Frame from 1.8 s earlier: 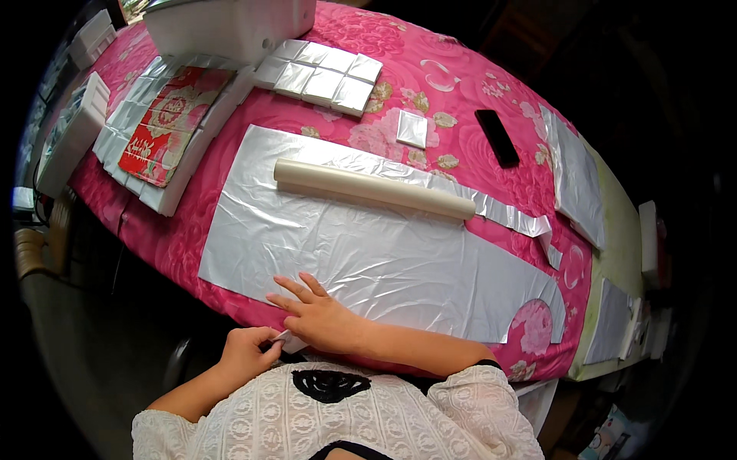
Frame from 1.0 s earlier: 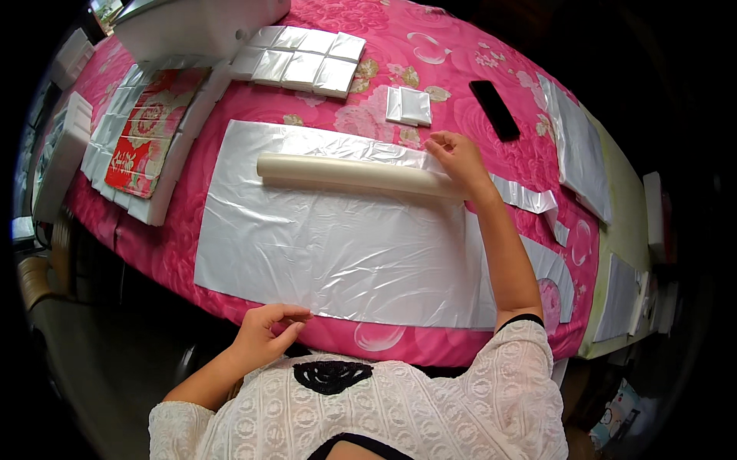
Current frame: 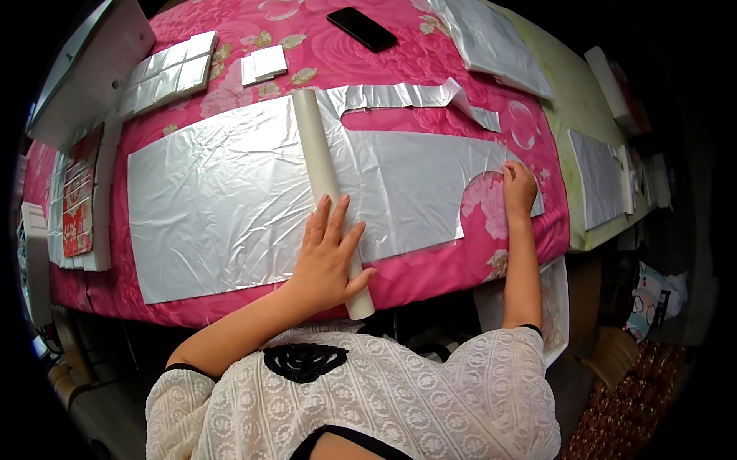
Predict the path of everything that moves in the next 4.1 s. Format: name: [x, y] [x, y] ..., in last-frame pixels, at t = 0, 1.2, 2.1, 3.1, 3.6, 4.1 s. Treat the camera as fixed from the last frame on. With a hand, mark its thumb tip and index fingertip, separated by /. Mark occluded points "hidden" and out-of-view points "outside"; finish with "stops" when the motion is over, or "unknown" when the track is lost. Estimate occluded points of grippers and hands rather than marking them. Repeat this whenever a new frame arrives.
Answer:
white plastic tube: [330, 201] [349, 207] [342, 206] stops
translucent plastic bag: [317, 190] [273, 202] [259, 194] [248, 195] [222, 212] [239, 208]
left hand: [370, 271]/[359, 224] [173, 212]/[176, 198] [329, 230]/[319, 185] [344, 230]/[328, 184] [279, 246]/[268, 201] [221, 233]/[192, 200]
right hand: [508, 168]/[509, 164] [365, 310]/[384, 302] [347, 88]/[335, 96] [158, 178]/[157, 139] [191, 203]/[191, 178] [251, 169]/[263, 165]

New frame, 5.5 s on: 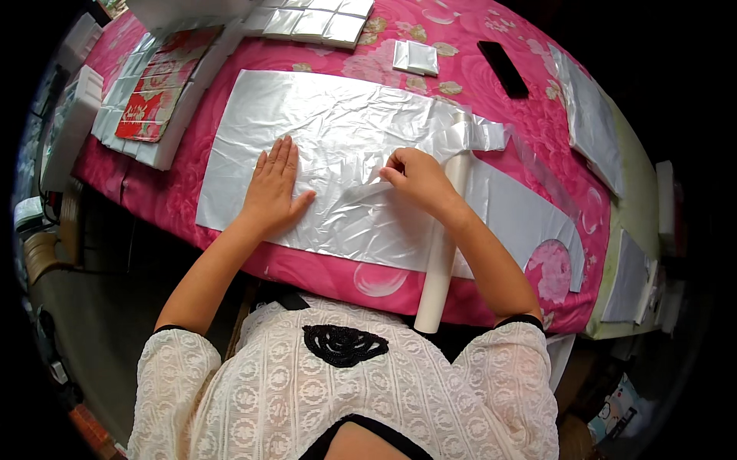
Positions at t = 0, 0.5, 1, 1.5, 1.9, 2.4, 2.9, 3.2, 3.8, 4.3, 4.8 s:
white plastic tube: [446, 223] [446, 223] [442, 219] [283, 191] [237, 181] [259, 190] [315, 198] [322, 199] [314, 207] [305, 239] [306, 243]
translucent plastic bag: [340, 172] [346, 172] [346, 173] [293, 164] [252, 159] [285, 161] [334, 169] [341, 169] [335, 175] [324, 213] [327, 217]
left hand: [309, 192]/[292, 145] [307, 191]/[292, 143] [280, 175]/[248, 123] [185, 230]/[190, 188] [238, 265]/[204, 231] [233, 284]/[267, 259] [288, 295]/[303, 272] [296, 298]/[314, 271] [287, 253]/[305, 270] [258, 293]/[285, 309] [258, 293]/[287, 304]
right hand: [385, 171]/[391, 173] [607, 188]/[603, 186] [436, 257]/[435, 212] [288, 206]/[272, 179] [214, 177]/[205, 150] [246, 130]/[268, 117] [316, 146]/[328, 134] [324, 144]/[332, 135] [320, 151]/[335, 147] [396, 123]/[392, 130] [390, 133]/[394, 141]

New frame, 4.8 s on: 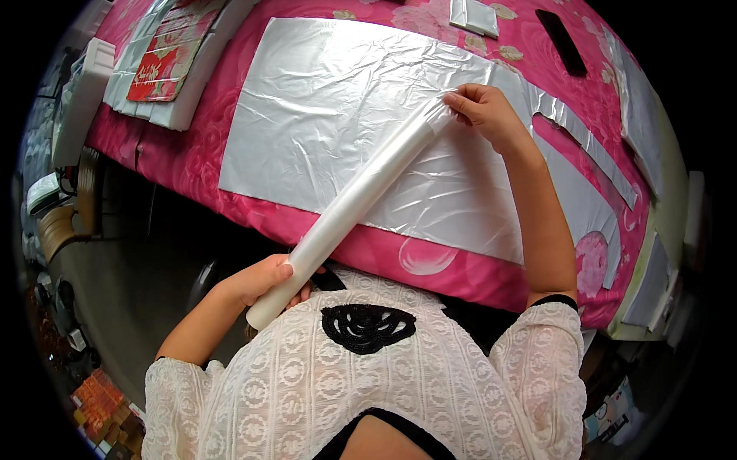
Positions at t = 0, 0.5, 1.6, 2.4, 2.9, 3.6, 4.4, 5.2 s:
white plastic tube: [346, 210] [336, 277] [414, 168] [423, 163] [426, 58] stops
translucent plastic bag: [371, 182] [484, 132] hidden [414, 152] [406, 162] [409, 169] [423, 131] [419, 130]
left hand: [290, 268]/[320, 276] [268, 300]/[280, 302] unknown
right hand: [446, 94]/[449, 104] [549, 81]/[545, 85] [431, 185]/[427, 149] [446, 178]/[427, 145] [440, 97]/[426, 68] [422, 201]/[407, 183] [431, 151]/[435, 161] [444, 152]/[427, 125]

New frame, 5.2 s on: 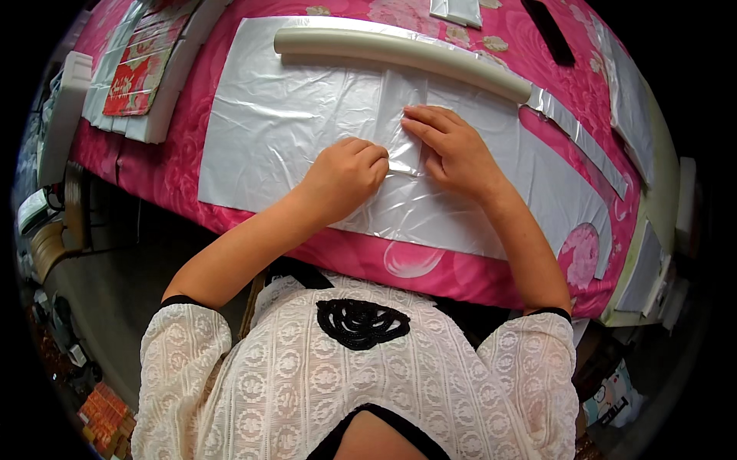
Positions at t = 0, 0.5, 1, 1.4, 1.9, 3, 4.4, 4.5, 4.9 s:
white plastic tube: [405, 52] [405, 52] [405, 52] [405, 52] [405, 52] [405, 52] [429, 157] [449, 163] [502, 199]
translucent plastic bag: [401, 127] [389, 186] [386, 154] [392, 151] [401, 151] [470, 11] stops
left hand: [372, 176]/[382, 164] [358, 232]/[380, 202] [367, 162]/[348, 115] [373, 170]/[378, 114] [417, 203]/[393, 122] [298, 274]/[301, 278] [416, 219]/[433, 164] [435, 221]/[456, 164] [468, 260]/[500, 210]
right hand: [427, 150]/[409, 123] [409, 208]/[393, 194] [406, 158]/[408, 167] [404, 150]/[411, 172] [403, 153]/[414, 169] [280, 266]/[268, 230] [446, 234]/[461, 194] [474, 227]/[485, 192] [598, 229]/[604, 221]

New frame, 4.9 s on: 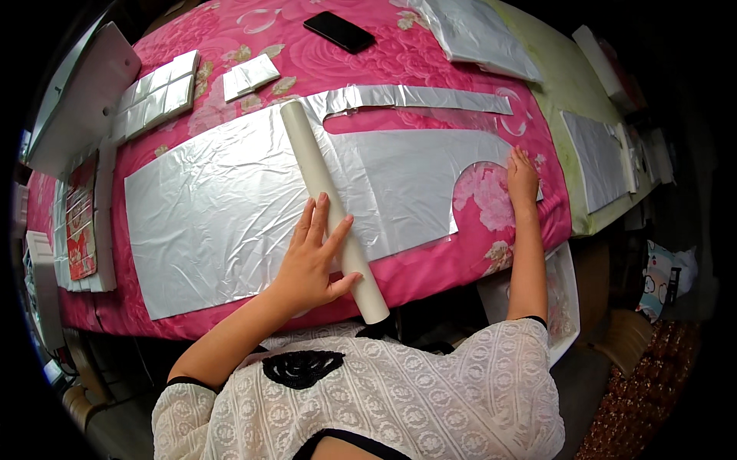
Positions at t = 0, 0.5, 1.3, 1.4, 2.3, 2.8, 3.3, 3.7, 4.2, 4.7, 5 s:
translucent plastic bag: [311, 201] [315, 203] [278, 207] [277, 208] [256, 211] [253, 211] [252, 208] [225, 213] [219, 224] stops
left hand: [355, 275]/[351, 217] [355, 265]/[348, 212] [174, 246]/[178, 247] [169, 250]/[171, 249] [323, 222]/[311, 178] [319, 226]/[310, 179] unknown
right hand: [508, 159]/[510, 147] [447, 172]/[456, 169] [356, 309]/[380, 294] [358, 310]/[381, 296] [325, 182]/[347, 203] [399, 73]/[391, 73] [538, 59]/[528, 47] [281, 83]/[299, 22] [245, 246]/[224, 179] [355, 255]/[350, 206] [349, 271]/[335, 225]

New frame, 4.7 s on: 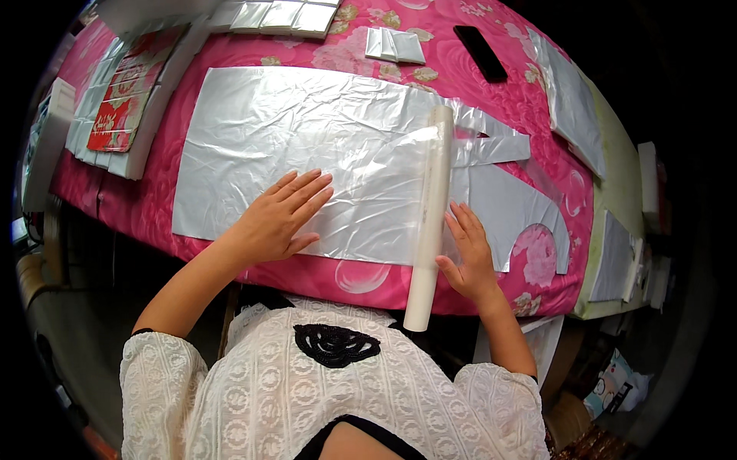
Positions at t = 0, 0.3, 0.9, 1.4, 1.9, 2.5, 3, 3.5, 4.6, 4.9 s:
white plastic tube: [432, 216] [428, 216] [329, 197] [271, 188] [216, 188] [209, 193] [258, 197] [268, 221] [294, 247] [282, 285]
translucent plastic bag: [322, 172] [330, 172] [320, 175] [272, 163] [222, 160] [227, 160] [274, 163] [282, 190] [368, 169] [410, 156]
left hand: [312, 233]/[326, 187] [296, 230]/[310, 178] [243, 242]/[236, 190] [225, 257]/[208, 209] [213, 274]/[187, 242] [189, 282]/[235, 261] [232, 294]/[268, 278] [238, 272]/[265, 283] [250, 308]/[262, 300] [231, 319]/[248, 314]
right hand: [432, 258]/[447, 214] [419, 269]/[427, 224] [343, 217]/[332, 184] [241, 204]/[225, 166] [210, 175]/[199, 149] [196, 126]/[210, 122] [246, 140]/[265, 128] [316, 138]/[324, 128] [424, 104]/[425, 107] [469, 100]/[468, 103]

